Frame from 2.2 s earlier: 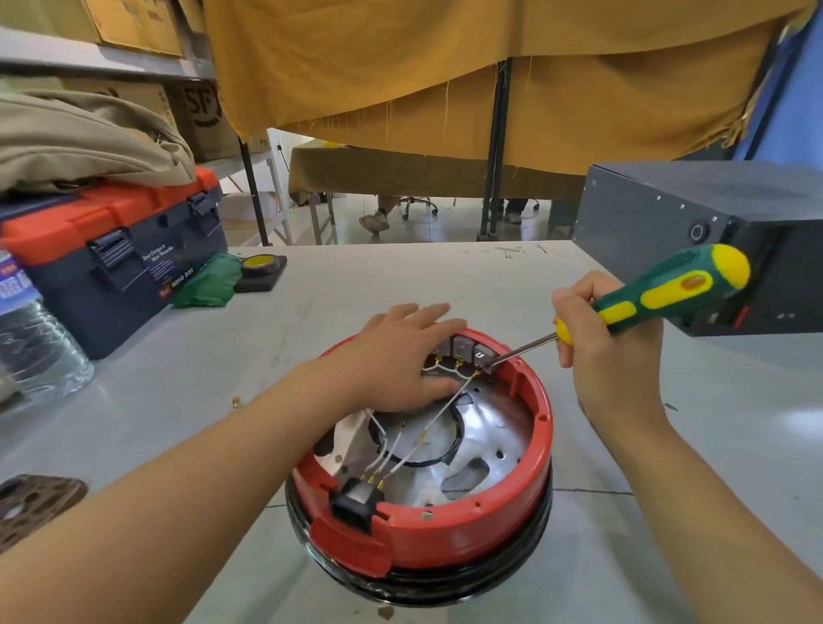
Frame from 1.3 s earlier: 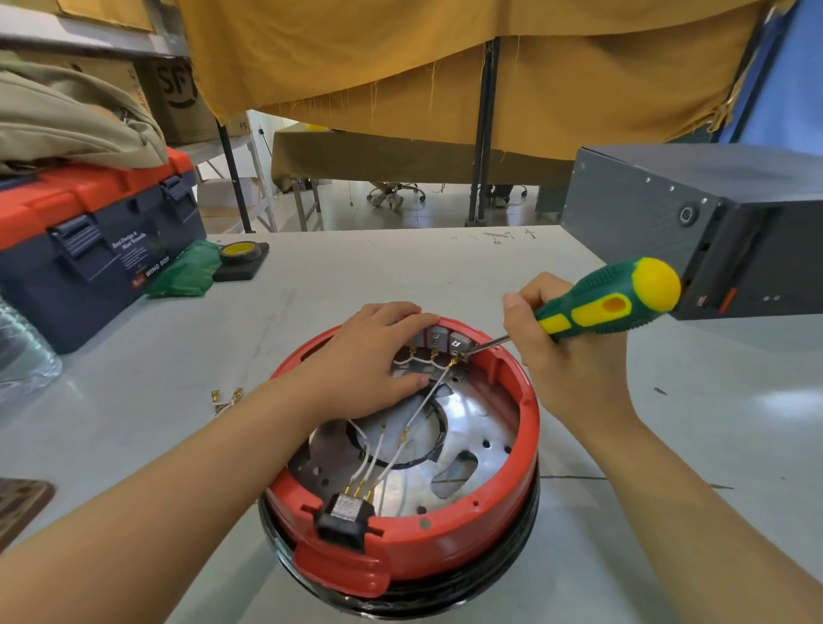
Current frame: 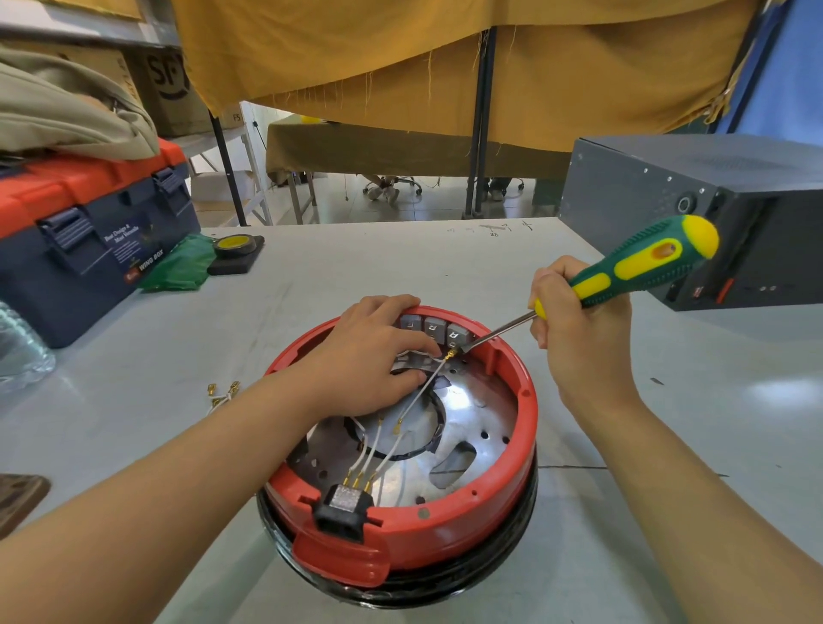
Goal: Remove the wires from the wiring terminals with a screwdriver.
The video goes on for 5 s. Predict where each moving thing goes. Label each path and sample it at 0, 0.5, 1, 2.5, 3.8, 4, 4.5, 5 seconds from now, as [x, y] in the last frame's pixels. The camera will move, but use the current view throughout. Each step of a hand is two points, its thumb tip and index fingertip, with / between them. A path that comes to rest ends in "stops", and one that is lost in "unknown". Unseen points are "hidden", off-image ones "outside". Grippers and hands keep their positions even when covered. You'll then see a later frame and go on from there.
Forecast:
green and yellow screwdriver: [601, 279] [601, 278] [597, 280] [593, 277] [601, 272] [600, 271] [598, 266] [581, 285]
left hand: [426, 367]/[447, 343] [425, 370]/[449, 346] [427, 369]/[449, 347] [427, 371]/[448, 349] [428, 381]/[446, 348] stops

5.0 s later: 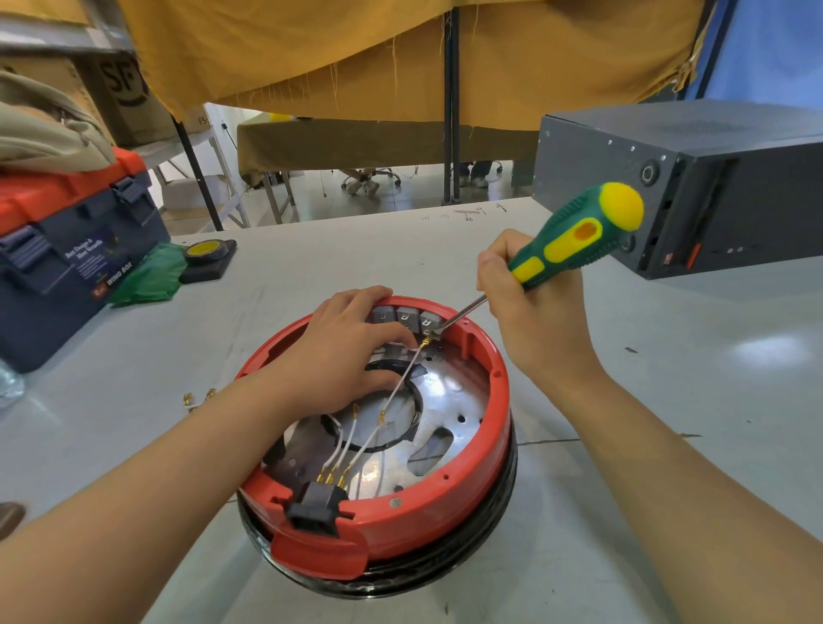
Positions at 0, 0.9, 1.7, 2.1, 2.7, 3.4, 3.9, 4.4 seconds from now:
green and yellow screwdriver: [540, 260] [564, 245] [574, 247] [568, 250] [540, 258] [531, 265] [542, 253] [558, 246]
white wire with brass connectors: [415, 354] [413, 354] [403, 346] [401, 345] [419, 351] stops
left hand: [405, 373]/[420, 337] [401, 363]/[425, 332] [398, 342]/[407, 326] [394, 341]/[403, 289] [402, 364]/[418, 339] [411, 370]/[430, 341] stops
right hand: [481, 254]/[493, 286] [499, 259]/[511, 283] [501, 251]/[508, 281] [497, 248]/[502, 277] [478, 246]/[488, 286] [470, 256]/[483, 281] [482, 249]/[496, 287] [493, 243]/[506, 283]

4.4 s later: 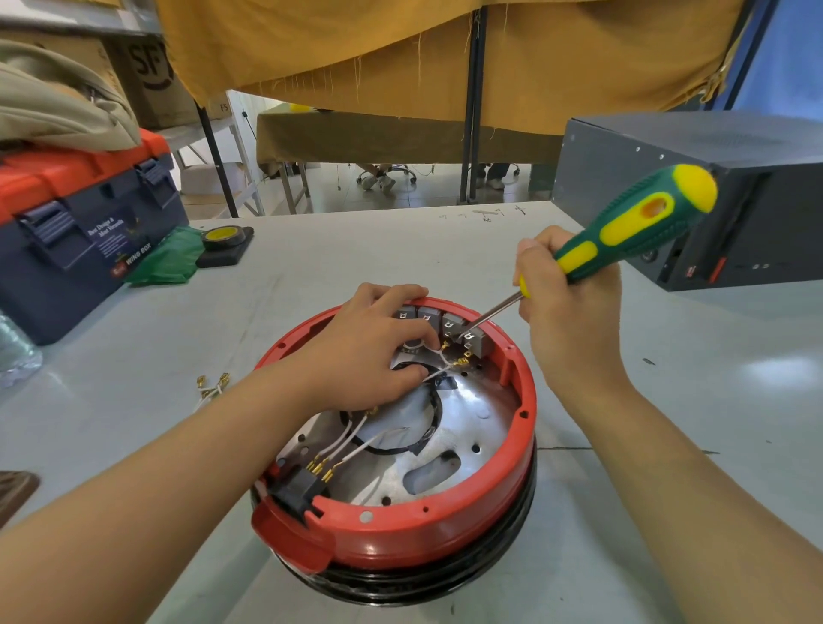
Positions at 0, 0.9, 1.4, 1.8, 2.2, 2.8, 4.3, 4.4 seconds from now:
green and yellow screwdriver: [588, 251] [571, 257] [582, 250] [582, 247] [552, 270] [581, 244] [569, 256] [579, 250]
right hand: [521, 244]/[532, 285] [511, 252]/[521, 288] [517, 252]/[533, 281] [520, 254]/[537, 280] [497, 256]/[513, 294] [515, 253]/[533, 287] [509, 256]/[521, 288] [515, 258]/[535, 287]

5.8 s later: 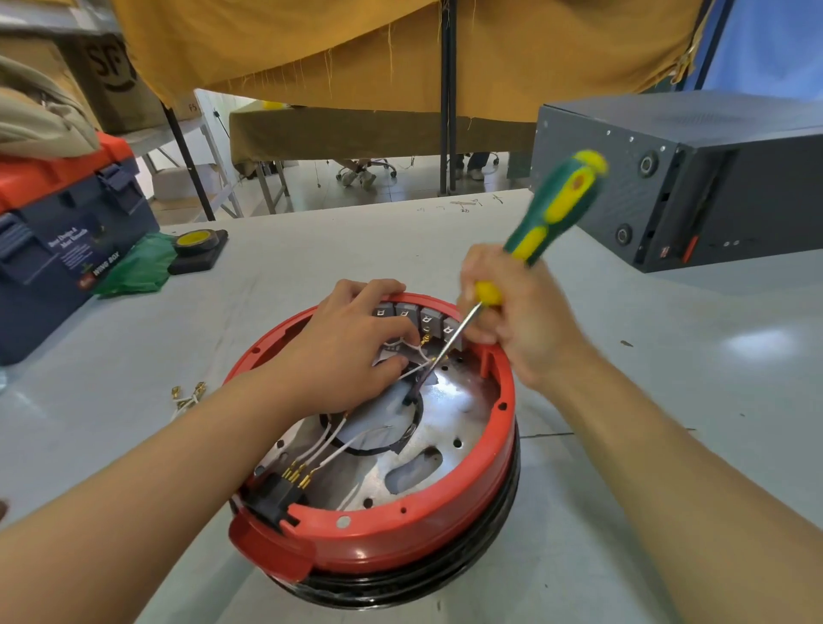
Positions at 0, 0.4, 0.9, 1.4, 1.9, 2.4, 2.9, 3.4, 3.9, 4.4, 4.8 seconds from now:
green and yellow screwdriver: [521, 247] [582, 207] [545, 227] [547, 234] [547, 247] [554, 266] [565, 257] [558, 239] [560, 259] [567, 259] [560, 243]
left hand: [408, 352]/[423, 336] [405, 349]/[423, 335] [406, 350]/[423, 335] [404, 351]/[422, 335] [408, 356]/[423, 336] [407, 369]/[429, 347] [410, 365]/[428, 347] [415, 364]/[427, 347] [414, 363]/[427, 347] [412, 361]/[427, 345] [414, 353]/[424, 344]
right hand: [460, 269]/[473, 291] [504, 223]/[518, 256] [460, 219]/[492, 261] [451, 247]/[490, 268] [474, 265]/[487, 273] [482, 278]/[493, 296] [493, 273]/[503, 297] [494, 266]/[501, 291] [492, 281]/[500, 300] [493, 281]/[501, 302] [495, 270]/[503, 295]

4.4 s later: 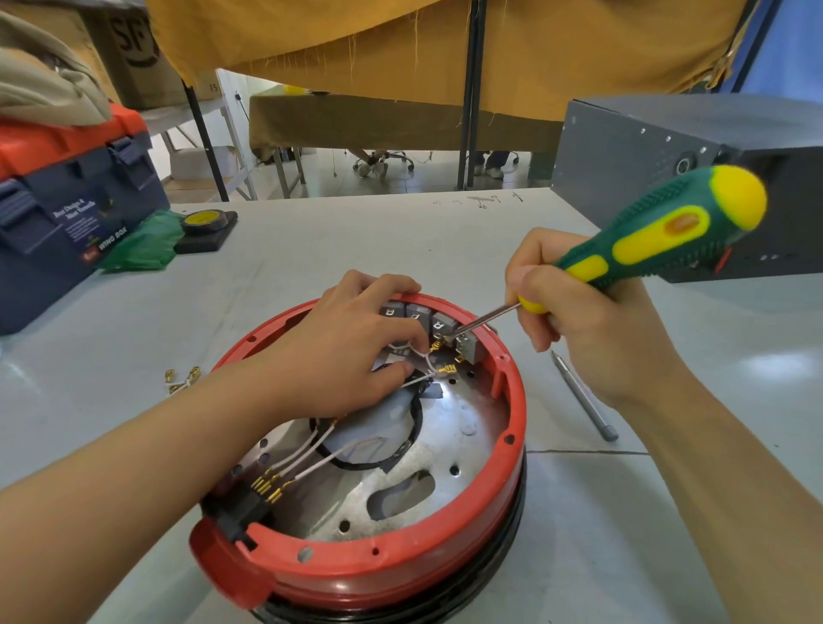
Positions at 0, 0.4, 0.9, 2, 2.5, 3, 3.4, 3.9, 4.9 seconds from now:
green and yellow screwdriver: [599, 261] [592, 243] [590, 246] [578, 276] [574, 278] [596, 247] [590, 249] [557, 277] [593, 236]
left hand: [417, 362]/[434, 345] [421, 353]/[431, 344] [420, 352]/[430, 343] [424, 343]/[426, 342] [423, 343]/[422, 341] [423, 344]/[418, 341] [424, 343]/[419, 341] [423, 344]/[421, 342] [425, 343]/[426, 338]
right hand: [514, 280]/[520, 305] [516, 268]/[522, 298] [516, 269]/[519, 299] [500, 285]/[510, 309] [500, 286]/[509, 308] [519, 272]/[519, 299] [515, 266]/[521, 300] [488, 284]/[506, 317] [514, 265]/[523, 291]

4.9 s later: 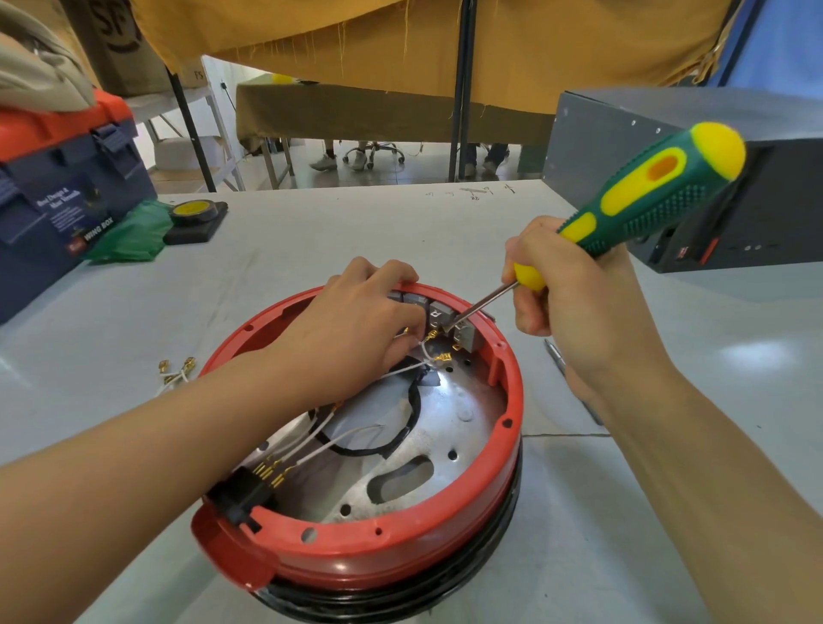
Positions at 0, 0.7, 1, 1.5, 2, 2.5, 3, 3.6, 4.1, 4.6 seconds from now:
green and yellow screwdriver: [589, 223] [653, 226] [637, 227] [581, 246] [603, 245] [584, 254] [610, 226] [606, 225] [624, 228] [640, 225]
round red and black cooker base: [363, 441] [362, 440] [378, 446] stops
left hand: [422, 331]/[422, 327] [390, 321]/[402, 278] [403, 340]/[428, 290] [425, 342]/[444, 332] [428, 343]/[445, 337] [431, 344]/[447, 337] [430, 342]/[444, 336] [432, 346]/[441, 340] [437, 344]/[445, 338] [429, 341]/[438, 342]
right hand: [512, 252]/[520, 277] [547, 234]/[544, 276] [539, 220]/[548, 271] [508, 248]/[526, 283] [527, 247]/[534, 282] [511, 258]/[527, 287] [531, 247]/[541, 278] [529, 246]/[539, 279] [545, 246]/[557, 278] [549, 241]/[558, 277]

